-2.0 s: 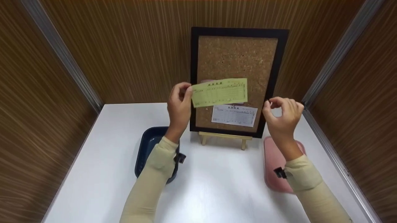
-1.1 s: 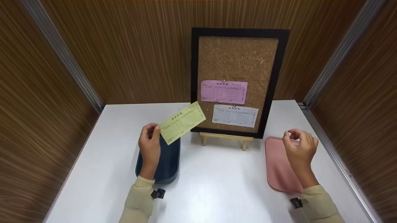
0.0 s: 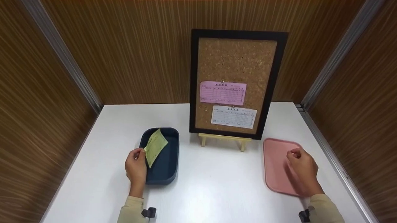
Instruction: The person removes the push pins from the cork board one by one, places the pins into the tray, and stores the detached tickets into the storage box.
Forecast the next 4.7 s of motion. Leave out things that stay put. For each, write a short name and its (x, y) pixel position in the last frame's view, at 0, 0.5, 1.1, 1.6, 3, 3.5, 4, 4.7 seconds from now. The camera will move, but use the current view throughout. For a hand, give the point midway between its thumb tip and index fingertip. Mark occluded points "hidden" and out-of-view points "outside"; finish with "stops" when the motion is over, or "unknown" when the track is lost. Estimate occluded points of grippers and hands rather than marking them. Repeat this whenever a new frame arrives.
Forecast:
green paper ticket: (155, 147) (161, 154) (159, 151) stops
metal push pin: (290, 152) (285, 156) (282, 160) (282, 162) hidden hidden hidden hidden
left hand: (146, 148) (150, 151) (153, 149) (163, 140) (202, 102) (206, 91) (204, 85) (206, 82)
right hand: (293, 150) (288, 154) (287, 155) (287, 149) (252, 105) (237, 92) (230, 86) (228, 83)

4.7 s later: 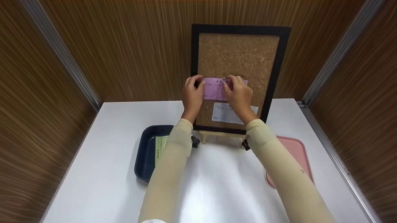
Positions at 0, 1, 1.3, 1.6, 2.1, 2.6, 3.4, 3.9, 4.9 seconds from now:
metal push pin: (224, 79) (223, 79) (223, 79) (223, 79) (223, 79) (223, 79) (224, 80) (224, 82) (236, 96)
left hand: (207, 78) (208, 79) (208, 79) (208, 79) (208, 79) (208, 80) (208, 80) (207, 80) (205, 90)
right hand: (229, 80) (227, 78) (227, 78) (227, 79) (227, 79) (227, 78) (228, 80) (228, 81) (238, 97)

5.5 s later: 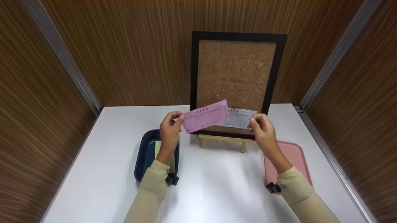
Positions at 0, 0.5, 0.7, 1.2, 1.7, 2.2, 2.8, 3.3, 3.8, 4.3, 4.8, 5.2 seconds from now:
pink paper ticket: (206, 116) (185, 126) (178, 130) (163, 140) (160, 145) (160, 149) (161, 157) (158, 159) stops
metal push pin: (251, 120) (269, 130) (274, 135) (282, 147) (282, 154) (282, 162) (279, 166) stops
left hand: (186, 114) (164, 128) (156, 132) (147, 141) (142, 147) (146, 150) (150, 150) (155, 146) (176, 137) (199, 131) (214, 124) (220, 113)
right hand: (254, 119) (272, 129) (277, 134) (285, 146) (286, 152) (285, 159) (283, 162) (284, 160) (278, 147) (265, 136) (251, 126) (243, 116)

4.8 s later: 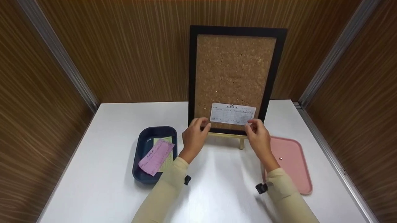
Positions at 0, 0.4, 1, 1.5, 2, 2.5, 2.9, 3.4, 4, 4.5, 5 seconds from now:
metal push pin: (232, 105) (232, 105) (232, 105) (232, 106) (232, 105) (232, 105) (232, 106) (231, 106) (231, 108) (230, 110) (238, 113)
left hand: (212, 121) (219, 110) (218, 104) (219, 104) (217, 103) (218, 103) (217, 104) (215, 104) (215, 104) (216, 104) (210, 106)
right hand: (250, 122) (242, 113) (237, 106) (236, 105) (236, 105) (236, 104) (236, 105) (234, 105) (234, 107) (232, 110) (241, 114)

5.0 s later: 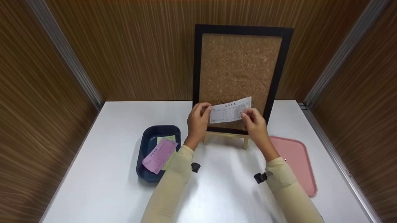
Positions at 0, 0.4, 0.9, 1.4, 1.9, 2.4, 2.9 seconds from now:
white paper ticket: (231, 111) (218, 111) (188, 122) (164, 135) (166, 144) (162, 149) (160, 151)
metal push pin: (242, 113) (251, 124) (273, 142) (283, 150) (285, 158) (289, 168) (288, 169)
left hand: (214, 105) (201, 110) (171, 121) (151, 135) (148, 144) (143, 151) (141, 154)
right hand: (246, 113) (255, 124) (275, 141) (287, 148) (288, 154) (292, 165) (292, 167)

